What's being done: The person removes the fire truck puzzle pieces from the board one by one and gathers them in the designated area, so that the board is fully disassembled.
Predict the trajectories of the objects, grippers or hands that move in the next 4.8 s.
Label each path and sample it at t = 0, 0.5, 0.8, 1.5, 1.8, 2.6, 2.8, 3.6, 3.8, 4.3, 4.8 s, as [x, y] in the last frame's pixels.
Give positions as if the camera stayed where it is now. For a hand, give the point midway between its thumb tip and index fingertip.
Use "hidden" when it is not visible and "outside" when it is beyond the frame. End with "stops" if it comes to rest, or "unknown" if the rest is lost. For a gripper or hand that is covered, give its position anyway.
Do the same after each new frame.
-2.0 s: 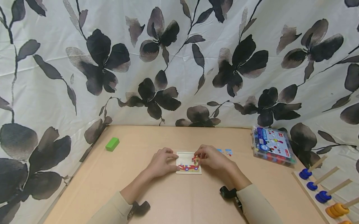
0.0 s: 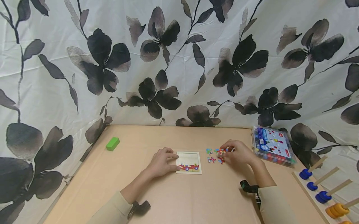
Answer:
red, orange and yellow puzzle piece: [222, 153] [227, 154] [229, 155] [231, 160] stops
right hand: [222, 152] [228, 154] [230, 156] [232, 162] [232, 163] [231, 162] [232, 162] [230, 152] [228, 151] [218, 152] [210, 152]

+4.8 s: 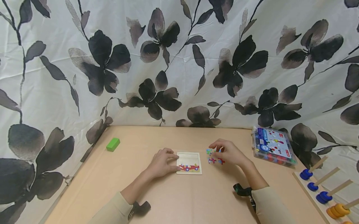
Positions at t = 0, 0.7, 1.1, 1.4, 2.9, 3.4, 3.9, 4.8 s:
right hand: [210, 152] [200, 155] [195, 158] [193, 159] [180, 170] stops

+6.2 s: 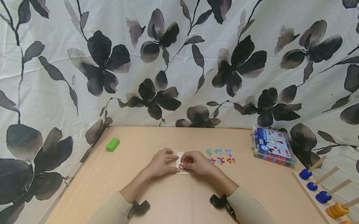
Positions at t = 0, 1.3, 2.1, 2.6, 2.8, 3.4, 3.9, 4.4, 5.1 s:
corner puzzle piece with red and white stripe: [183, 167] [191, 162] [200, 160] [204, 161] [206, 162] [211, 165] [213, 167] [213, 169] [214, 170]
right hand: [181, 166] [190, 159] [200, 158] [204, 159] [207, 160] [212, 164] [213, 165] stops

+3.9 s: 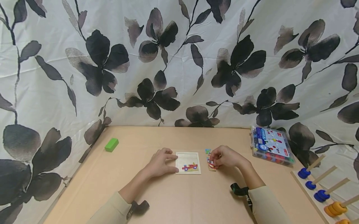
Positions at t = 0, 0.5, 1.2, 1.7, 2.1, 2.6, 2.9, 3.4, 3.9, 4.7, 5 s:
right hand: [212, 165] [212, 166] [213, 167] [213, 168] [212, 168] [212, 168] [211, 165] [205, 160] [199, 159] [190, 164] [188, 165]

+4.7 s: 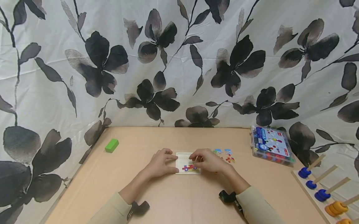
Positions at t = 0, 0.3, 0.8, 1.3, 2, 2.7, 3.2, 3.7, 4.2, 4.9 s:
red puzzle piece with blue wheel: [187, 169] [187, 169] [187, 169] [187, 169] [186, 168] [186, 169] [187, 169] [187, 168] [189, 167] [195, 165]

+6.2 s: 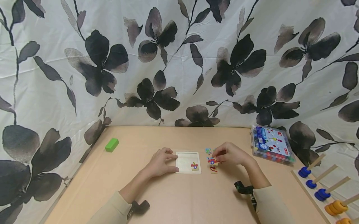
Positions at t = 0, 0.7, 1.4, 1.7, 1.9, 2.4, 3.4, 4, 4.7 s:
red puzzle piece with blue wheel: [213, 162] [220, 164] [221, 166] [222, 166] [223, 167] stops
right hand: [214, 160] [222, 161] [223, 163] [223, 164] [224, 164] [224, 165] [224, 167] [224, 166] [215, 158]

